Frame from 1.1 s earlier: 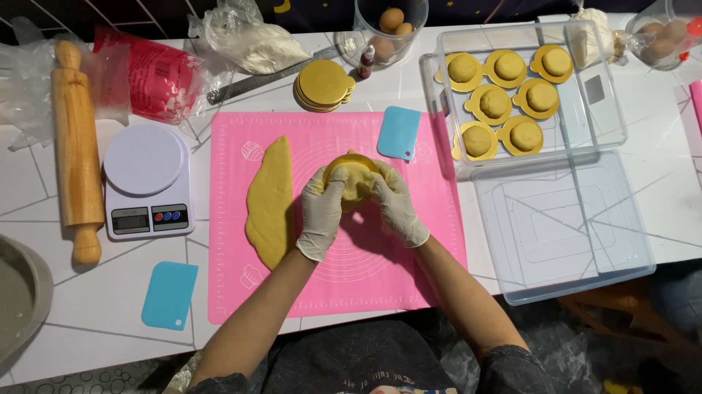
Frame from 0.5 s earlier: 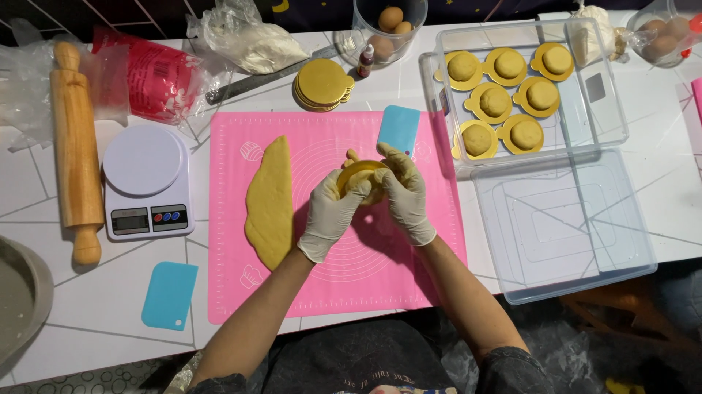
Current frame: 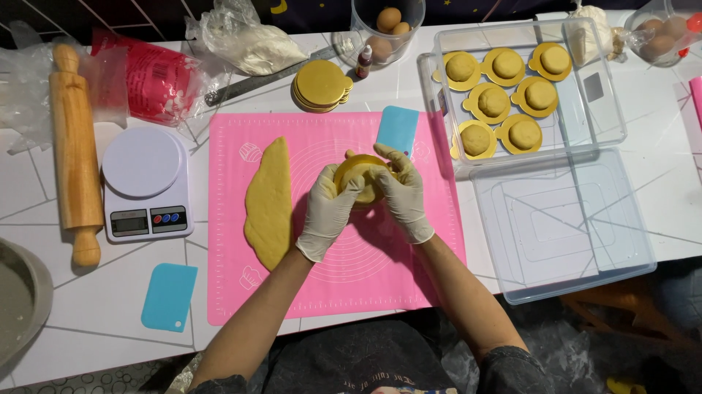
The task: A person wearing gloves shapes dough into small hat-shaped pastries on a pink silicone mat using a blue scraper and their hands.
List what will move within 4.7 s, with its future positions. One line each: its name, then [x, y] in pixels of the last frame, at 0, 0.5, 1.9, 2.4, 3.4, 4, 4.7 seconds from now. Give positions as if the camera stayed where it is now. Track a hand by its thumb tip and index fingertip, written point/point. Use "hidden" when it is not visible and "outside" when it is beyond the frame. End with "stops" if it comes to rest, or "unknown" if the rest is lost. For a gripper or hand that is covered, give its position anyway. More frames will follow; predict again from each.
right hand: [373, 164]/[381, 145] [365, 168]/[370, 156] [365, 170]/[366, 164] [366, 170]/[370, 165] [361, 166]/[363, 154] [367, 169]/[370, 158] [358, 178]/[365, 156]

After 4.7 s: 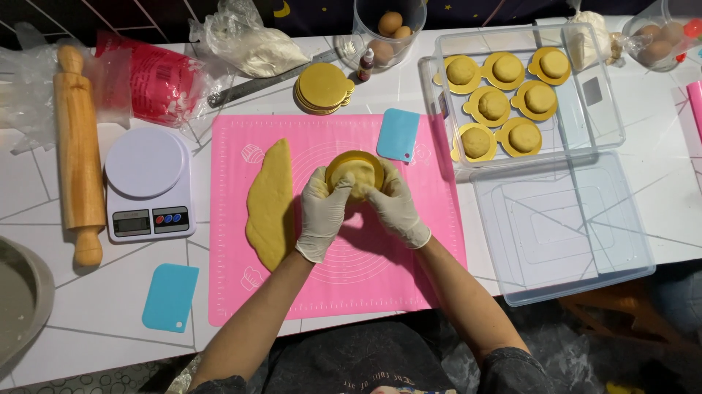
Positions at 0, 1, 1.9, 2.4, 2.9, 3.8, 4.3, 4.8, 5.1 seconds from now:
hat-shaped dough pastry on a round gold base: [355, 176] [355, 181] [350, 182] [353, 185] [346, 178] [341, 178] [348, 186] [346, 182] [336, 174]
left hand: [357, 175]/[346, 181] [357, 178]/[345, 180] [344, 173]/[340, 179] [352, 173]/[345, 175] [355, 172]/[338, 165] [351, 175]/[332, 162] [365, 184]/[348, 166] [360, 184]/[342, 166] [337, 166]/[320, 150]
right hand: [358, 180]/[365, 157] [355, 174]/[358, 156] [348, 175]/[353, 159] [360, 178]/[365, 171] [357, 189]/[366, 151] [381, 183]/[359, 148] [382, 185]/[348, 159] [406, 181]/[377, 149] [367, 197]/[358, 154]

